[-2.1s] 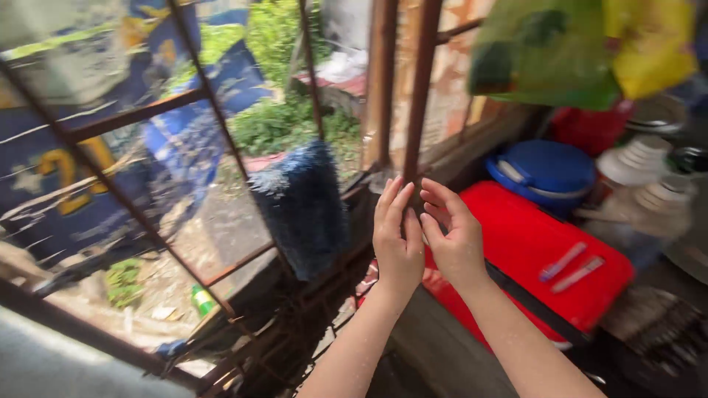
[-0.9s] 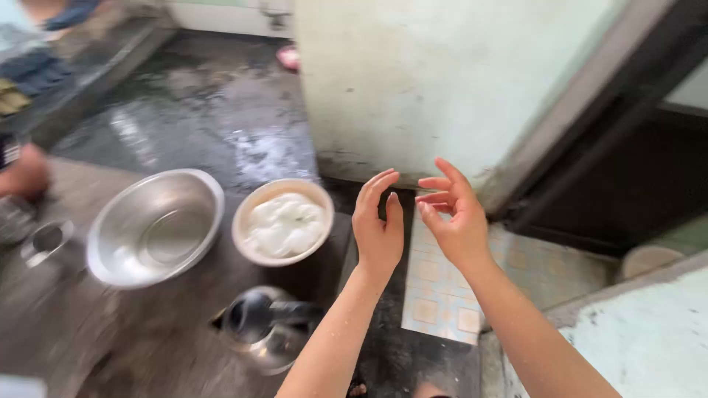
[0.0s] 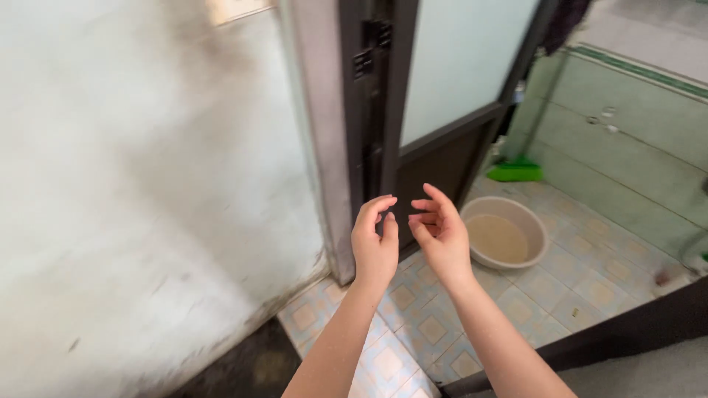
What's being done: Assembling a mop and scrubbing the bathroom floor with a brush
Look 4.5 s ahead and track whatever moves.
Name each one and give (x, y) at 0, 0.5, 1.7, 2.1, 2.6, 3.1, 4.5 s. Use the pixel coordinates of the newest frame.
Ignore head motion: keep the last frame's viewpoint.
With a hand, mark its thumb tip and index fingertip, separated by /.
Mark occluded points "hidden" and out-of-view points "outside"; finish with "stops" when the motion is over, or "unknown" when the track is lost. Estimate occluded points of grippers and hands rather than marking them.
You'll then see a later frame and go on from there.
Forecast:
left hand: (389, 215)/(396, 201) (487, 171)/(499, 159) outside outside outside outside outside
right hand: (413, 224)/(425, 187) (517, 193)/(553, 166) outside outside outside outside outside

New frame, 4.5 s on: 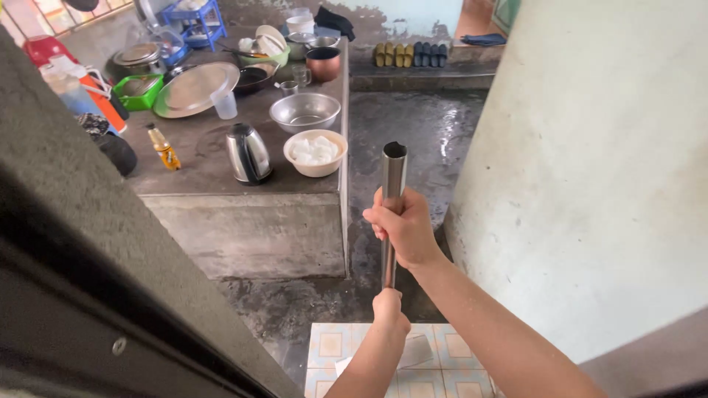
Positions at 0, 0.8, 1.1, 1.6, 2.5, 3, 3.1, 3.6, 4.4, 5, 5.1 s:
flat mop with steel handle: (388, 263) (242, 202) (165, 195) outside outside outside outside outside hidden hidden hidden
left hand: (398, 297)/(382, 293) (213, 233)/(216, 228) (107, 206)/(117, 216) outside outside outside outside outside outside outside outside
right hand: (367, 212)/(386, 222) (305, 117)/(296, 123) (264, 91)/(257, 126) (118, 211)/(88, 199) outside outside outside outside outside outside outside

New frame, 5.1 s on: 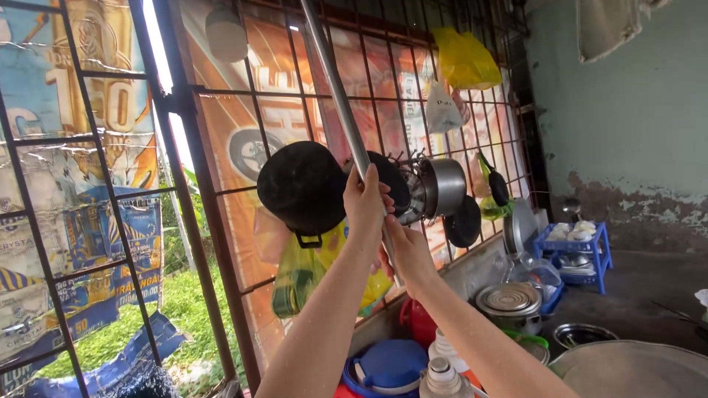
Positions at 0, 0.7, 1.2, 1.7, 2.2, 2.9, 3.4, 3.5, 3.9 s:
flat mop with steel handle: (334, 83) (325, 50) (337, 49) (335, 39) (327, 36) (352, 46) (352, 52) (352, 52) (355, 63)
left hand: (374, 170)/(363, 171) (372, 153)/(375, 158) (376, 138)/(375, 141) (380, 134)/(371, 131) (379, 136)/(368, 127) (383, 125)/(372, 115) (385, 142)/(370, 123) (384, 141)/(371, 122) (379, 144)/(367, 129)
right hand: (387, 214)/(378, 254) (375, 158)/(366, 187) (378, 141)/(369, 169) (376, 126)/(366, 150) (376, 125)/(367, 149) (384, 118)/(376, 139) (390, 129)/(387, 147) (388, 125)/(386, 143) (385, 136)/(387, 147)

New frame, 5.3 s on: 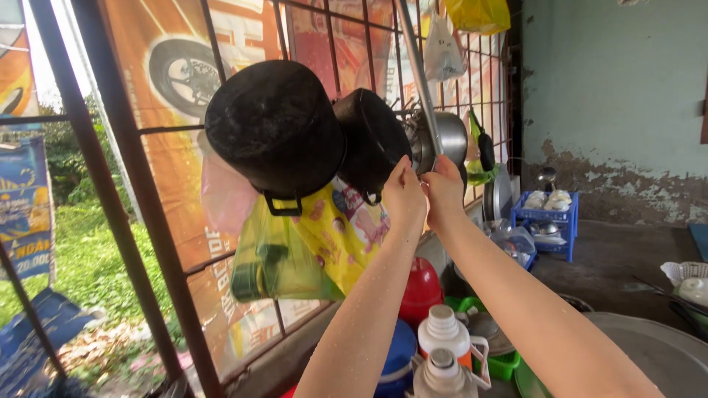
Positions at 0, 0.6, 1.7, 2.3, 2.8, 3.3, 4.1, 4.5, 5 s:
flat mop with steel handle: (417, 66) (387, 120) hidden hidden hidden hidden hidden hidden hidden
left hand: (405, 170)/(403, 159) (400, 244)/(398, 221) unknown
right hand: (422, 177)/(444, 158) (424, 261)/(438, 220) unknown

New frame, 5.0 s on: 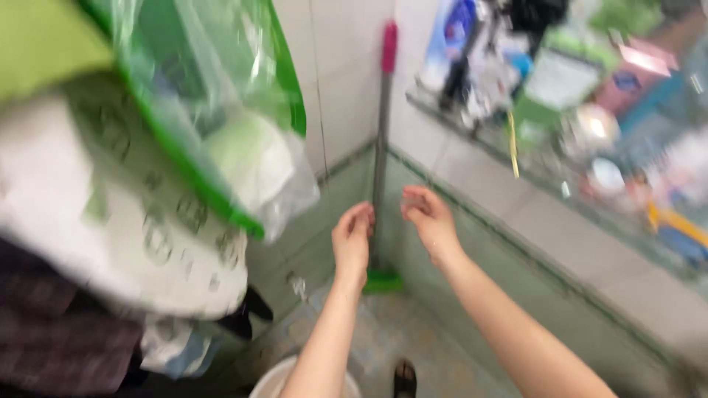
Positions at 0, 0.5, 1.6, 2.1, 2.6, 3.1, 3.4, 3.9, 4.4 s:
green floor brush with pink-tipped long handle: (381, 171) (381, 171) (373, 172) (371, 199) (379, 197) (381, 213) (377, 202) (379, 218) (376, 214)
left hand: (366, 213)/(369, 201) (366, 154)/(360, 143) (380, 189)/(381, 186) (378, 211)/(377, 216) (384, 210)/(380, 218) (389, 226)/(387, 230) (388, 212)/(378, 222) (382, 225)/(382, 228) (376, 219)/(377, 223)
right hand: (406, 207)/(404, 186) (380, 141)/(389, 121) (360, 162)/(359, 152) (364, 166)/(374, 179) (369, 164)/(377, 172) (374, 191)/(381, 199) (369, 176)/(376, 184) (375, 195)/(380, 203) (375, 189)/(380, 196)

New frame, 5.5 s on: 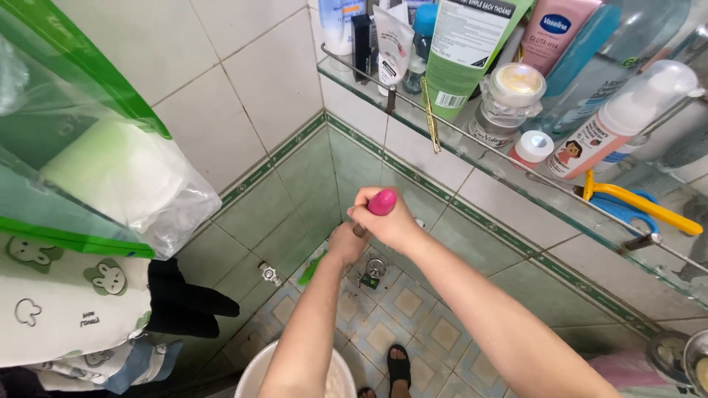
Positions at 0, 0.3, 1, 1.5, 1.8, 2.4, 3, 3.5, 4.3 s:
green floor brush with pink-tipped long handle: (360, 229) (360, 224) (363, 223) (361, 225) (370, 220) (370, 210) (371, 214) (354, 219) (350, 211)
left hand: (369, 229)/(367, 238) (374, 232)/(364, 238) (374, 236)/(365, 245) (367, 223)/(365, 233) (371, 231)/(368, 235) (377, 216)/(376, 217) (380, 227)/(370, 239) (365, 216)/(360, 218) (356, 216)/(356, 221)
right hand: (352, 211)/(357, 217) (348, 204)/(356, 214) (358, 200)/(365, 208) (357, 207)/(358, 213) (371, 198)/(380, 207) (366, 193)/(375, 202) (366, 181)/(372, 189) (348, 203)/(353, 209) (344, 193)/(348, 197)

